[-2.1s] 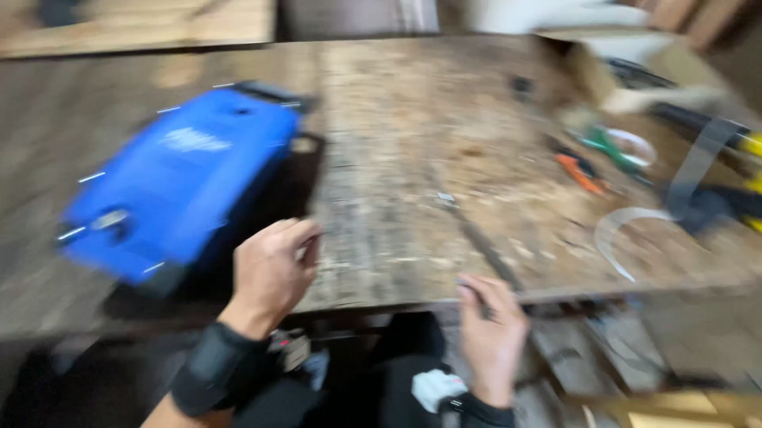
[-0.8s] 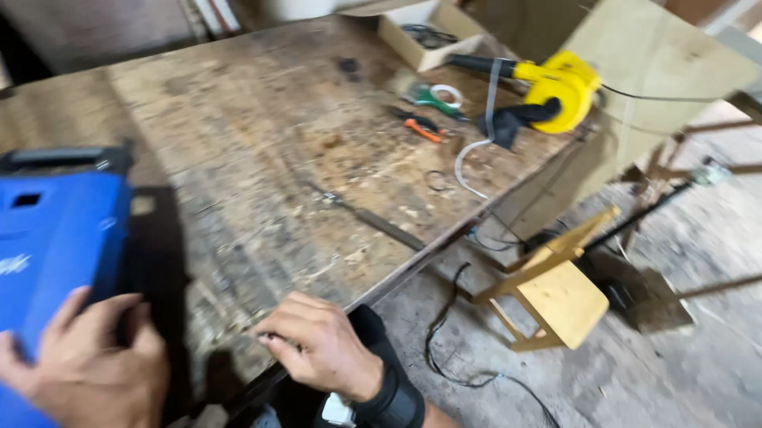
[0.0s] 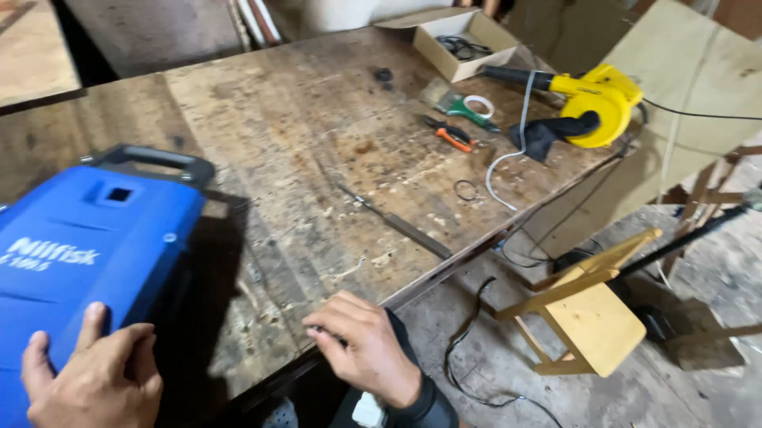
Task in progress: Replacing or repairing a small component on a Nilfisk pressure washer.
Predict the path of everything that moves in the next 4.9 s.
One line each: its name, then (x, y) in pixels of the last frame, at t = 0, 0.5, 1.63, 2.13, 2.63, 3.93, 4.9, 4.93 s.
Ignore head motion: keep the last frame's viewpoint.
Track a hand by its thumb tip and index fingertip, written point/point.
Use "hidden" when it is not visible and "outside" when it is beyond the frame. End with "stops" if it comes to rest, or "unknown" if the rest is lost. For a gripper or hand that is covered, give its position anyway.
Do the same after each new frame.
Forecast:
small metal hex key: (326, 333) (248, 343) (184, 379) (109, 392) (94, 374) (81, 421) outside outside
left hand: (139, 337)/(139, 330) (20, 404)/(18, 395) (69, 422)/(65, 404) (116, 392)/(94, 370) (78, 400)/(56, 376) unknown
right hand: (313, 332)/(310, 323) (260, 348)/(251, 337) (201, 385)/(184, 375) (138, 389)/(127, 384) (125, 368)/(109, 363) outside outside outside

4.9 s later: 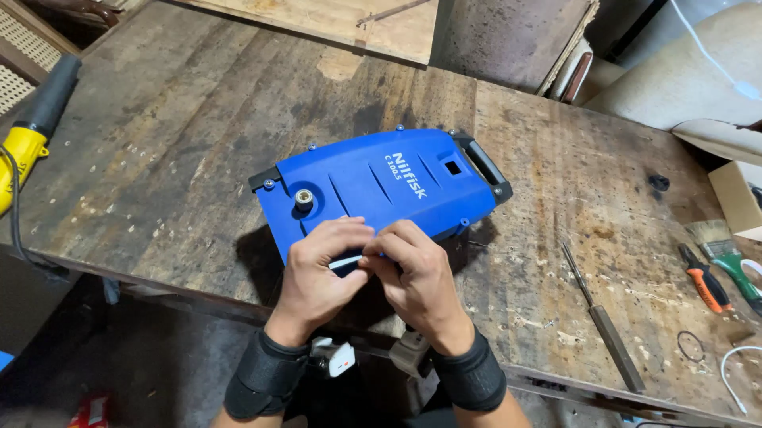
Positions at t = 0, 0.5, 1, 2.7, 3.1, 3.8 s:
small metal hex key: (346, 262) (375, 219) (395, 231) hidden hidden (367, 242)
left hand: (362, 266)/(370, 237) (373, 260)/(370, 226) (373, 261)/(370, 257) unknown
right hand: (363, 262)/(369, 251) (375, 242)/(371, 233) (395, 260)/(379, 238) unknown

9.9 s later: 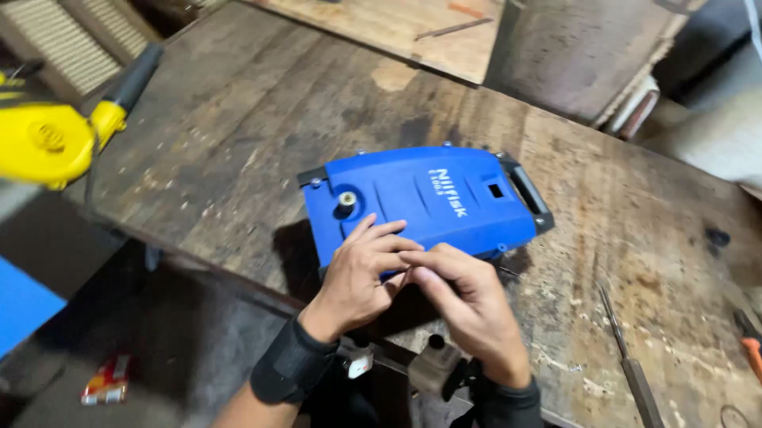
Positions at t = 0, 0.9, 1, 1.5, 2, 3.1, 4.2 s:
small metal hex key: hidden (404, 256) (406, 259) (408, 267) hidden hidden (422, 261)
left hand: (414, 276)/(419, 260) (405, 280)/(406, 271) (403, 277)/(404, 272) (411, 278)/(409, 271) stops
right hand: (420, 274)/(405, 262) (408, 264)/(398, 244) (409, 267)/(400, 250) (418, 268)/(402, 253) (396, 244)/(400, 238) (405, 279)/(401, 265) (411, 264)/(435, 271)

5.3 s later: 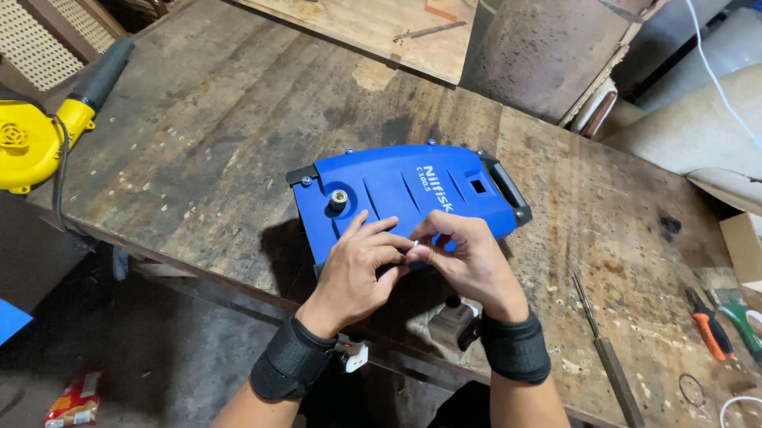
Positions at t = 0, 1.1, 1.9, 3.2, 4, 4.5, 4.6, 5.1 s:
small metal hex key: (414, 245) hidden (427, 296) outside outside outside outside outside
right hand: (411, 249)/(413, 243) (424, 281)/(417, 268) (422, 308)/(423, 290) outside outside outside stops

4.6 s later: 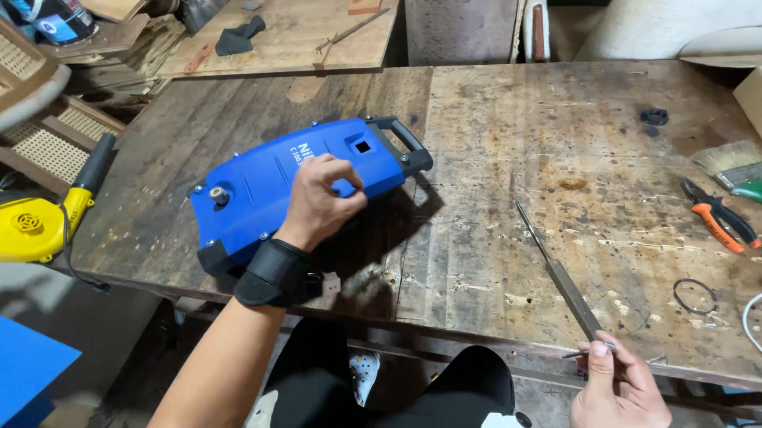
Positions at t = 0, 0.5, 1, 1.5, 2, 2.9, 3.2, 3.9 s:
blue Nilfisk pressure washer: (295, 188) (295, 188) (297, 188) (286, 192) (266, 193) (261, 196) stops
small metal hex key: (588, 350) (591, 350) (575, 347) (556, 340) (398, 266) (285, 221) (280, 219) (293, 215)
small silver screw: hidden (360, 190) (363, 191) hidden hidden (285, 237) hidden hidden
left hand: (363, 195)/(359, 190) (352, 191)/(353, 184) (362, 196)/(358, 188) (345, 205)/(338, 197) (295, 238)/(291, 231) (284, 236)/(287, 212) (283, 237)/(286, 215) (289, 234)/(293, 220)
right hand: (601, 343)/(602, 340) (599, 342)/(602, 338) (581, 339)/(587, 330) (565, 332)/(568, 324) (389, 265)/(391, 249) (282, 217)/(276, 209) (281, 217)/(279, 212) (284, 229)/(280, 221)

